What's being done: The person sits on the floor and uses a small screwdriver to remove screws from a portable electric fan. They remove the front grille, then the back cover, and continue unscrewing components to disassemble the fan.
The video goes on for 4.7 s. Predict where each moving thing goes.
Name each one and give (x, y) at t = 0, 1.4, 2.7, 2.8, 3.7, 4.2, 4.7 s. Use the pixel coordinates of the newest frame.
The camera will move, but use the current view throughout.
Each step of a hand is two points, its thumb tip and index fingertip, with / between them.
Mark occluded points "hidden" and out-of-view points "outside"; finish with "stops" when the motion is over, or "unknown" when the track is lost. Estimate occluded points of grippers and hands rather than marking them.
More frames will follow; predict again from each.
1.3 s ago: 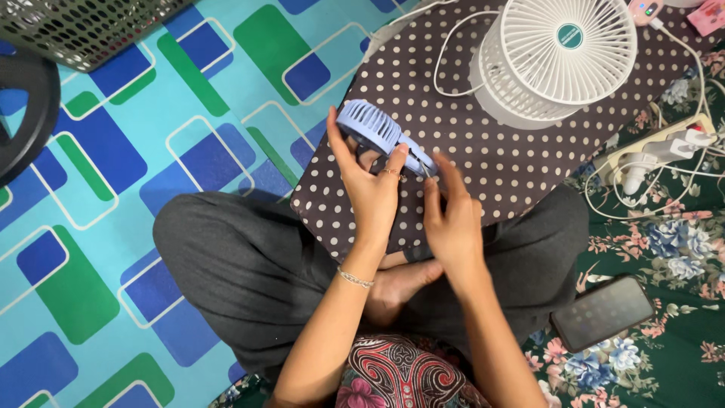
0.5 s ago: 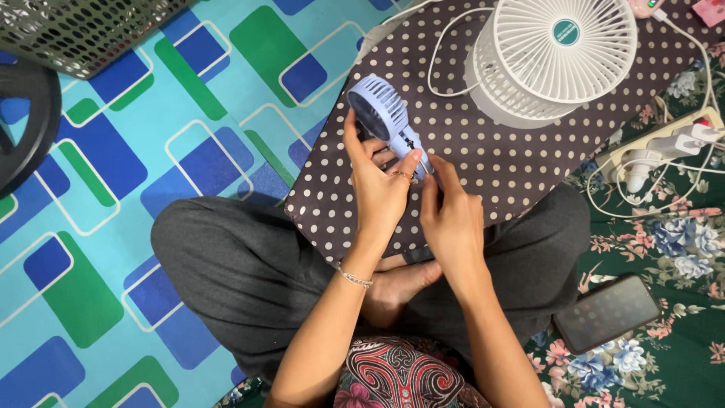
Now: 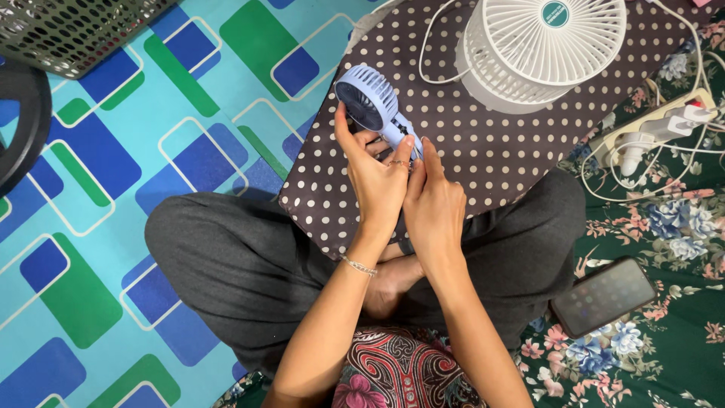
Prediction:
light blue handheld fan: (379, 111) (401, 114) (393, 109) (388, 107) (381, 106) (393, 112) (379, 125)
small screwdriver: (419, 160) (430, 175) (431, 162) (431, 161) (451, 157) (425, 156) (421, 162)
left hand: (411, 141)/(337, 105) (415, 152)/(370, 85) (410, 144)/(354, 91) (408, 142)/(350, 92) (402, 142)/(345, 92) (409, 155)/(356, 92) (403, 153)/(359, 102)
right hand: (418, 161)/(427, 142) (432, 178)/(438, 179) (427, 164)/(428, 159) (427, 163)/(428, 158) (439, 150)/(440, 153) (423, 156)/(424, 135) (413, 155)/(410, 122)

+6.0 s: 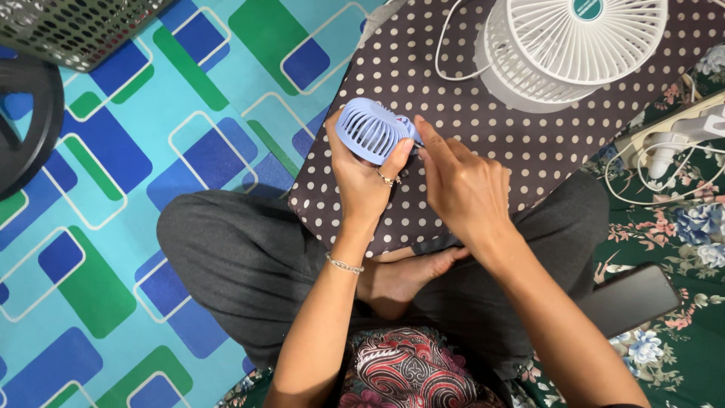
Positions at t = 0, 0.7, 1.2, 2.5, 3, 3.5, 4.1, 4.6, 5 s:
light blue handheld fan: (377, 131) (379, 135) (381, 156) (386, 152) (398, 146) (393, 153) (390, 165) (391, 168) (392, 172)
small screwdriver: (420, 147) (422, 154) (444, 200) (428, 158) (437, 155) (429, 161) (425, 169) (425, 167) (427, 174)
left hand: (410, 141)/(362, 108) (412, 152)/(361, 110) (410, 177)/(363, 122) (424, 174)/(371, 119) (434, 174)/(386, 119) (432, 176)/(379, 123) (428, 188)/(375, 128) (430, 189)/(368, 134) (430, 204)/(375, 134)
right hand: (425, 155)/(420, 118) (425, 159)/(422, 122) (439, 201)/(441, 159) (430, 166)/(423, 139) (440, 158)/(438, 138) (430, 162)/(425, 147) (433, 170)/(418, 155) (431, 167)/(418, 159) (437, 176)/(430, 166)

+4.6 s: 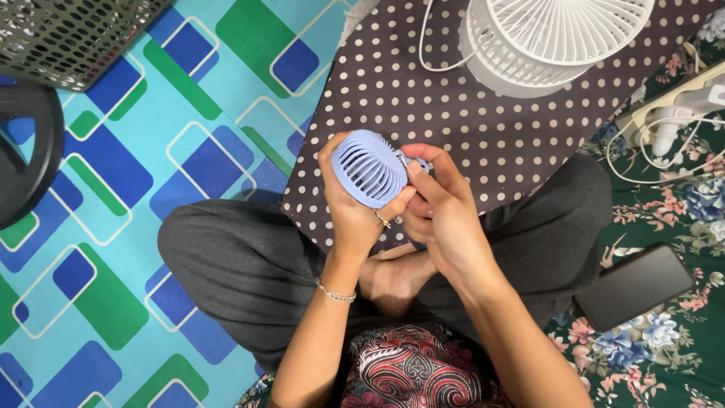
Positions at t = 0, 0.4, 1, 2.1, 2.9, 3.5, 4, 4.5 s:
small screwdriver: (409, 165) (412, 172) (414, 171) (410, 183) (422, 175) (408, 170) (406, 167) (434, 201)
left hand: (416, 188)/(349, 135) (418, 203)/(356, 135) (421, 203)/(360, 140) (414, 195)/(357, 139) (389, 186)/(350, 138) (406, 186)/(342, 135) (407, 187)/(348, 138) (405, 209)/(356, 123)
right hand: (415, 166)/(402, 157) (422, 174)/(416, 164) (420, 168)/(407, 158) (423, 168)/(421, 164) (429, 183)/(427, 174) (412, 169)/(419, 169) (411, 171)/(412, 173) (450, 196)/(441, 201)

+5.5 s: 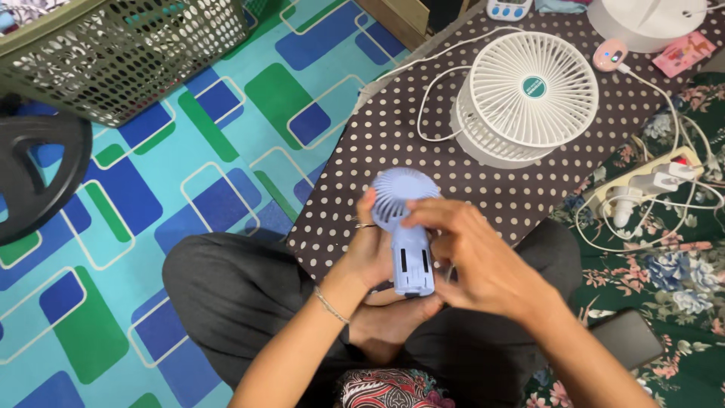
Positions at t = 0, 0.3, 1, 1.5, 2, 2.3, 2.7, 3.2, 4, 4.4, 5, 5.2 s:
light blue handheld fan: (408, 224) (404, 236) (391, 208) (387, 205) (387, 204) (388, 195) (383, 193) (388, 191) (396, 188) (393, 189) (383, 184) (383, 184)
small screwdriver: (449, 272) (453, 235) (460, 159) (399, 223) (394, 222) (384, 213) (391, 207) (381, 212) (382, 204) stops
left hand: (367, 190)/(429, 201) (400, 193)/(438, 216) (364, 201)/(358, 171) (363, 201)/(356, 174) (360, 197)/(355, 179) (355, 190)/(349, 174) (356, 191)/(348, 173) (353, 187)/(345, 174) (366, 190)/(355, 167) (366, 190)/(353, 170) (361, 189)/(340, 166) (361, 188)/(340, 163)
right hand: (424, 273)/(442, 250) (416, 250)/(437, 218) (437, 177)/(445, 178) (406, 231)/(412, 222) (401, 228)/(408, 225) (391, 222)/(398, 217) (398, 204)/(406, 203) (383, 218)/(391, 218) (383, 213)/(387, 215) (386, 213)/(388, 217) (388, 213)/(391, 211) (389, 208)/(392, 208)

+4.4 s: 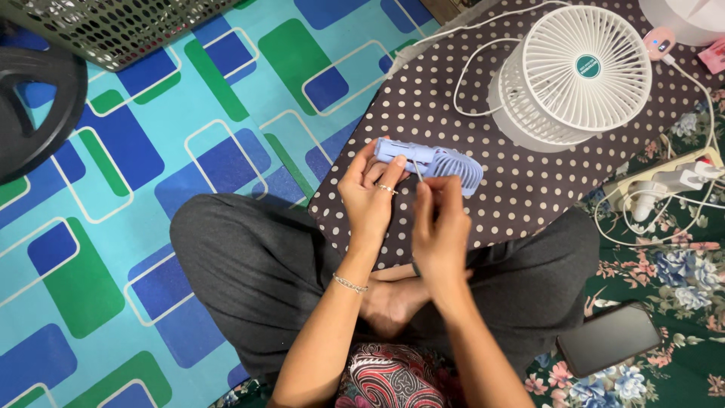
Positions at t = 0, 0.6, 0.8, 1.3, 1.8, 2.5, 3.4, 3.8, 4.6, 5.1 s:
light blue handheld fan: (428, 162) (421, 155) (423, 155) (423, 149) (425, 154) (429, 160) (439, 152) (432, 159) (429, 182) (441, 190)
small screwdriver: (420, 176) (426, 178) (427, 177) (421, 168) (411, 171) (452, 180) (453, 159) (454, 162) (452, 179) (459, 193)
left hand: (401, 161)/(386, 139) (398, 158)/(376, 132) (399, 157)/(378, 129) (396, 152)/(376, 126) (398, 157)/(379, 132) (442, 167)/(420, 104) (447, 163)/(427, 114) (442, 165)/(424, 118) (441, 192)/(431, 131) (450, 201)/(445, 138)
right hand: (425, 185)/(426, 189) (431, 185)/(434, 183) (433, 179)/(435, 180) (425, 170)/(428, 178) (411, 180)/(413, 184) (449, 183)/(450, 149) (459, 168)/(459, 145) (460, 164)/(457, 141) (456, 185)/(455, 165) (464, 194)/(461, 167)

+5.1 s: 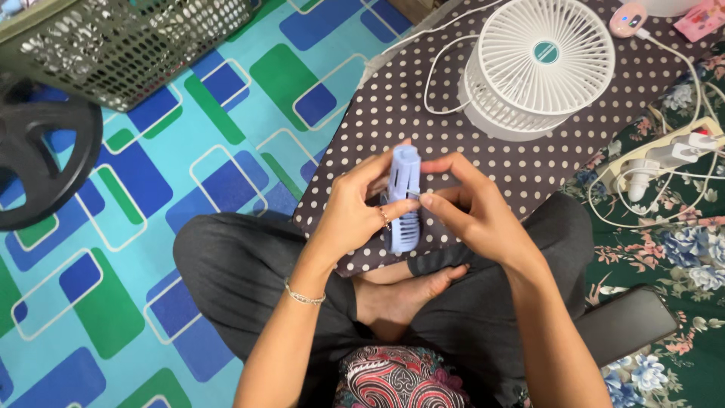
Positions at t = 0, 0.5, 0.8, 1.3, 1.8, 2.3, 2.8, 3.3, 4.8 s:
light blue handheld fan: (404, 195) (378, 184) (400, 194) (391, 195) (391, 218) (359, 209) (328, 201) (325, 197) (378, 238)
small screwdriver: (421, 197) (443, 187) (432, 197) (464, 186) (453, 234) (440, 205) (424, 241) (394, 220) (429, 248)
left hand: (414, 205)/(403, 144) (393, 191)/(378, 138) (410, 208)/(394, 148) (396, 214)/(398, 165) (391, 237)/(404, 195) (372, 232)/(399, 203) (365, 223)/(379, 205) (366, 220)/(377, 205) (392, 251)/(390, 199)
right hand: (426, 197)/(422, 171) (444, 195)/(430, 168) (434, 205)/(427, 162) (457, 194)/(455, 175) (464, 238)/(460, 225) (446, 214)/(445, 197) (416, 240)/(413, 231) (408, 242)/(410, 236) (421, 246)/(416, 216)

